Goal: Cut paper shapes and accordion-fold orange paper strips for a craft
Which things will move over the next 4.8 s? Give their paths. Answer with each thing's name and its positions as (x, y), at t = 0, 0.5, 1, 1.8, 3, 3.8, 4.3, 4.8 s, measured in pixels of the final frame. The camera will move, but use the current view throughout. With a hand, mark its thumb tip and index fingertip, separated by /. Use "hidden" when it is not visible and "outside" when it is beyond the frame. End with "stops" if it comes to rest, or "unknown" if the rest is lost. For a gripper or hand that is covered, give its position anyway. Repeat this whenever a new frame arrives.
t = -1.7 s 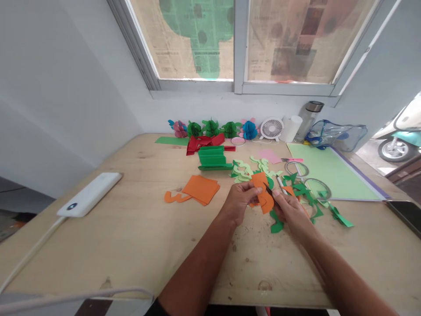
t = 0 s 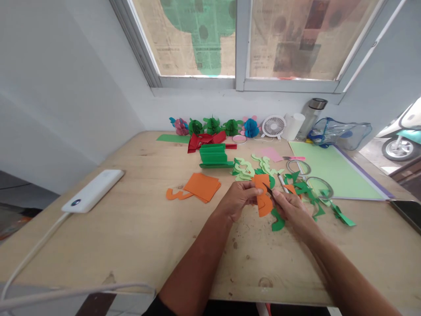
orange paper piece with drawn outline: (263, 194) (263, 193) (265, 196) (262, 193) (270, 199) (269, 200) (265, 197) (260, 195)
small black-bladed thread snips: (270, 193) (271, 193) (272, 194) (283, 189) (285, 189) (284, 189) (280, 184) (268, 192)
left hand: (267, 191)/(262, 193) (266, 190)/(261, 192) (268, 191)/(264, 196) (264, 190)/(259, 193) (273, 190)/(268, 193) (269, 189)/(268, 193) (265, 186)/(263, 190) (258, 181)/(256, 185)
right hand: (272, 189)/(282, 209) (272, 189)/(281, 210) (272, 190)/(279, 209) (272, 193)/(282, 205) (269, 194)/(285, 202) (268, 195)/(285, 203) (280, 187)/(276, 196) (271, 191)/(270, 209)

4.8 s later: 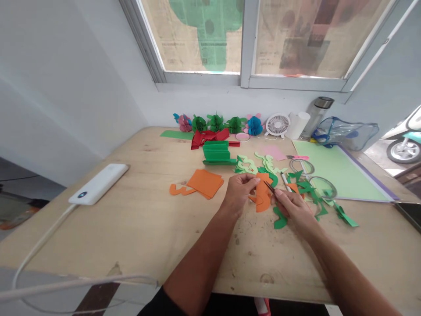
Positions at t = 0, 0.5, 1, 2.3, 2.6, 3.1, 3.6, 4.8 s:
small black-bladed thread snips: (272, 190) (273, 190) (273, 191) (274, 190) (274, 191) (274, 191) (274, 191) (281, 190)
left hand: (262, 178)/(259, 182) (266, 180)/(262, 184) (268, 181)/(265, 185) (270, 181)/(265, 186) (269, 181)/(264, 186) (270, 185)/(266, 189) (271, 187)/(266, 191) (266, 179)/(262, 183)

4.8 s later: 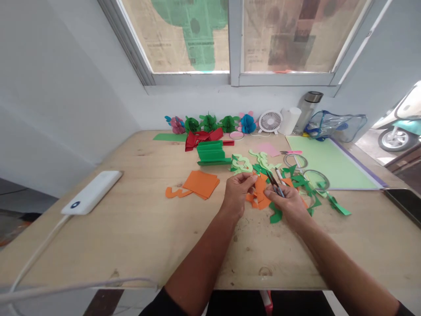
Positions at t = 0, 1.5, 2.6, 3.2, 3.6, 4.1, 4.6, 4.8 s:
orange paper piece with drawn outline: (261, 190) (264, 190) (248, 170) (258, 170) (257, 169) (254, 173) (250, 170) (244, 167)
small black-bladed thread snips: (275, 185) (279, 186) (271, 182) (283, 171) (279, 168) (276, 170) (267, 172) (264, 173)
left hand: (259, 176)/(256, 180) (263, 187)/(260, 194) (247, 171)/(244, 176) (258, 170)/(253, 176) (257, 167)/(253, 173) (259, 171)/(258, 176) (253, 169)/(252, 174) (245, 164)/(245, 171)
right hand: (264, 190)/(268, 197) (267, 190)/(270, 195) (275, 180)/(267, 194) (269, 173)/(272, 179) (264, 170)/(270, 178) (262, 174)/(268, 180) unknown

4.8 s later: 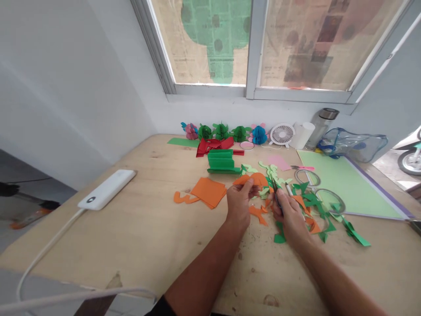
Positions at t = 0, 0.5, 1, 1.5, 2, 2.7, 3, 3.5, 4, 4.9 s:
small black-bladed thread snips: (275, 189) (265, 193) stops
right hand: (278, 189)/(271, 201) (265, 194)/(262, 207) stops

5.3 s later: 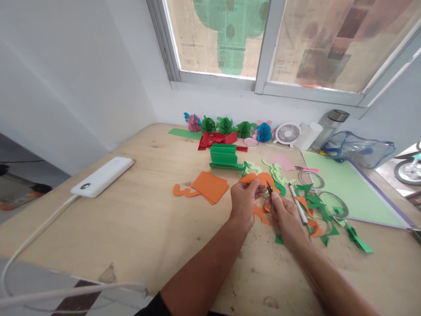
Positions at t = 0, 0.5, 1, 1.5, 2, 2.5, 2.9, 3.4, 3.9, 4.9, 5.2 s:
orange paper piece with drawn outline: (261, 178) (262, 178) (262, 179) (263, 179) (264, 179) (264, 180) (260, 179) (267, 183) (277, 190) (279, 188) (269, 175)
small black-bladed thread snips: (270, 191) (270, 191) (271, 192) (271, 191) (272, 191) (272, 191) (275, 191) (291, 192) (297, 191) (283, 189) (279, 189)
left hand: (262, 178)/(262, 184) (262, 177)/(262, 185) (264, 178)/(263, 185) (265, 178)/(264, 186) (266, 178)/(265, 186) (266, 178)/(265, 187) (263, 177)/(261, 185) (269, 183)/(266, 188) (281, 192)/(277, 196) (273, 188)/(269, 191) (265, 179)/(260, 183)
right hand: (272, 192)/(266, 205) (272, 192)/(266, 206) (272, 191)/(267, 207) (272, 192)/(267, 206) (272, 192)/(268, 207) (273, 191)/(268, 206) (276, 193)/(271, 208) (277, 193)/(277, 193) (282, 191)/(292, 205) unknown

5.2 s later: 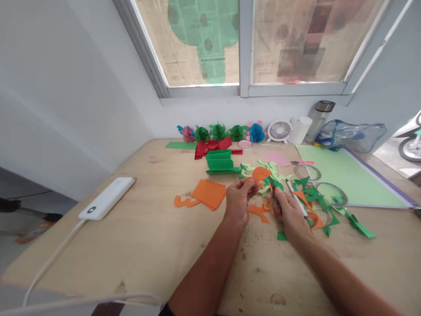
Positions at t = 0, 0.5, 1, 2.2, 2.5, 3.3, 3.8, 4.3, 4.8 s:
orange paper piece with drawn outline: (261, 174) (260, 176) (260, 176) (260, 175) (260, 176) (270, 182) (275, 185) (268, 191) (257, 181)
small black-bladed thread snips: (272, 186) (265, 190) (265, 190) (264, 190) (264, 189) (284, 188) (288, 188) (283, 190) (268, 190)
left hand: (256, 179)/(253, 183) (258, 181)/(254, 185) (258, 181)/(256, 186) (258, 181)/(255, 186) (259, 182)/(255, 187) (267, 187)/(262, 192) (272, 189)/(268, 194) (270, 187)/(265, 189) (257, 179)/(253, 182)
right hand: (275, 187)/(270, 201) (266, 192)/(262, 203) (266, 192)/(262, 204) (265, 193)/(261, 205) (265, 193)/(261, 205) (272, 189)/(273, 193) (272, 191)/(280, 200) (269, 193)/(279, 203) (270, 191)/(265, 203)

